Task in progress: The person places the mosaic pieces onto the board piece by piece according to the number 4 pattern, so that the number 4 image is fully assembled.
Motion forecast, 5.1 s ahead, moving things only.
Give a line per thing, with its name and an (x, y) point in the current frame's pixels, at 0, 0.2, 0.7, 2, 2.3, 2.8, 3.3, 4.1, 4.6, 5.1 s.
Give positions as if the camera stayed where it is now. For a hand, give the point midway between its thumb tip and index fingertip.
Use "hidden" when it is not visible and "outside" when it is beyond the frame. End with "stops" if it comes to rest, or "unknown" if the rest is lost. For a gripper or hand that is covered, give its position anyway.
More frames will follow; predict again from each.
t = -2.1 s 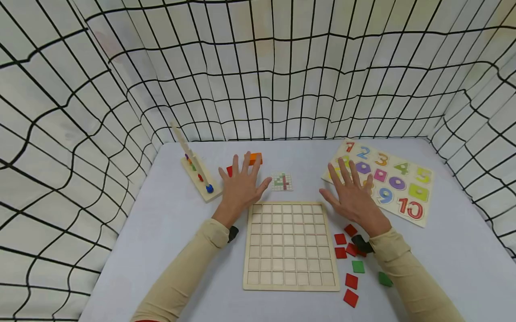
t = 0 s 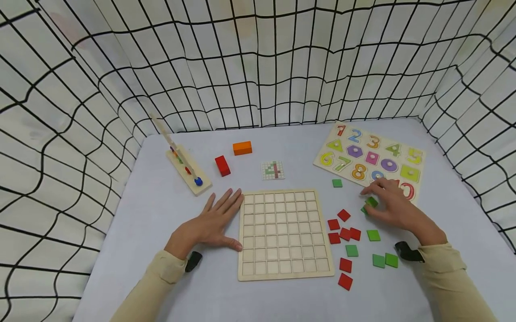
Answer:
mint green square tile: (366, 209) (368, 210) (367, 213) (292, 196) stops
mint green square tile: (337, 183) (337, 183) (337, 183) (337, 183) (337, 183) (337, 183) (337, 183) (337, 183) (334, 184) (315, 191)
right hand: (352, 203) (354, 212) (356, 215) (284, 199) (281, 201) (279, 202) (289, 195) (318, 188) (320, 189) (305, 196)

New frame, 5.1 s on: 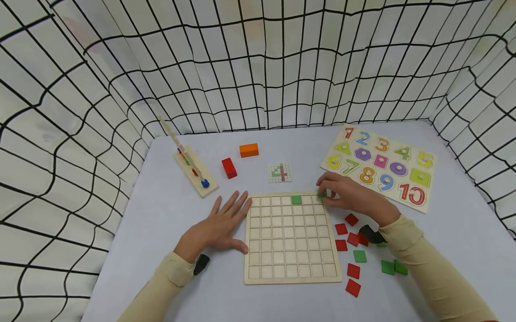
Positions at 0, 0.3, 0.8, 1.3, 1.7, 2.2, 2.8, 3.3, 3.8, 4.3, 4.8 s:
mint green square tile: (322, 194) (313, 198) (298, 205) (290, 211) stops
right hand: (312, 199) (303, 203) (286, 209) (276, 215) (277, 215) (279, 216) (291, 211) (305, 212) (325, 221) (340, 257) (341, 262)

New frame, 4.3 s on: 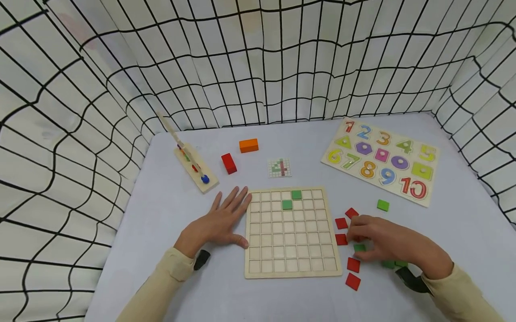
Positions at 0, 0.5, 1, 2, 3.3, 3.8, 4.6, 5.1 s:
lime green square tile: (383, 205) (383, 205) (381, 204) (379, 202) (299, 202) (282, 202) stops
wooden mosaic grid board: (290, 231) (290, 231) (290, 231) hidden hidden (294, 218) stops
right hand: (339, 252) (340, 257) (357, 228) (360, 209) (285, 207) (269, 207) (280, 209) (302, 208)

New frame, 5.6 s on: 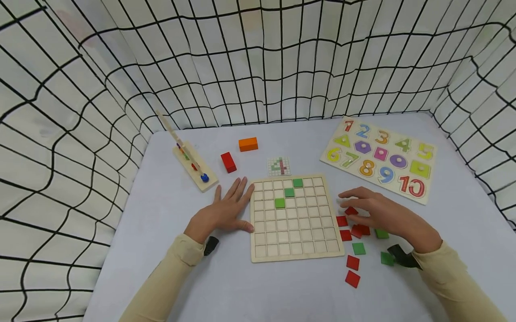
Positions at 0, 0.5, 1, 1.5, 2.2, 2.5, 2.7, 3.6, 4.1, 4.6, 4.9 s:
lime green square tile: (381, 234) (381, 234) (378, 230) (349, 223) (302, 211) (285, 213) (279, 213) (273, 214) stops
right hand: (334, 215) (361, 240) (359, 238) (336, 229) (290, 216) (272, 217) (267, 217) (260, 221) (266, 226) (291, 220) (309, 220)

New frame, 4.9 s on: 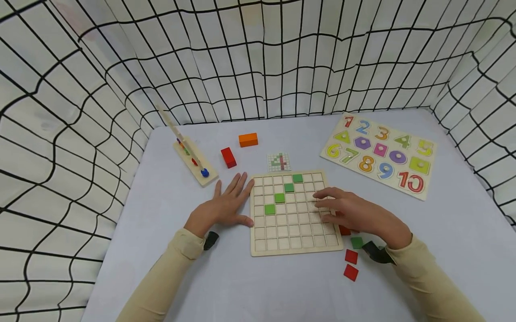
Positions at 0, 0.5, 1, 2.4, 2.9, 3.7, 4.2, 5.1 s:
mint green square tile: (357, 242) (357, 242) (360, 242) (299, 219) (278, 221) (270, 222) stops
right hand: (308, 215) (335, 238) (345, 249) (288, 223) (264, 225) (257, 226) (266, 223) (325, 220)

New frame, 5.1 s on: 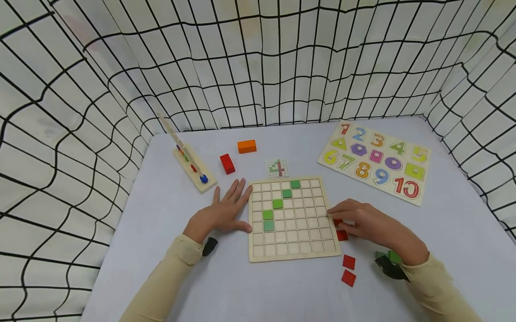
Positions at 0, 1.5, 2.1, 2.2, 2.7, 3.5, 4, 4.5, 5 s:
lime green square tile: (395, 257) (393, 253) (354, 239) (347, 235) (323, 229) (300, 225) (288, 220) (281, 222) (278, 224)
right hand: (323, 225) (378, 259) (346, 246) (339, 241) (315, 234) (293, 228) (279, 225) (271, 228) (270, 230)

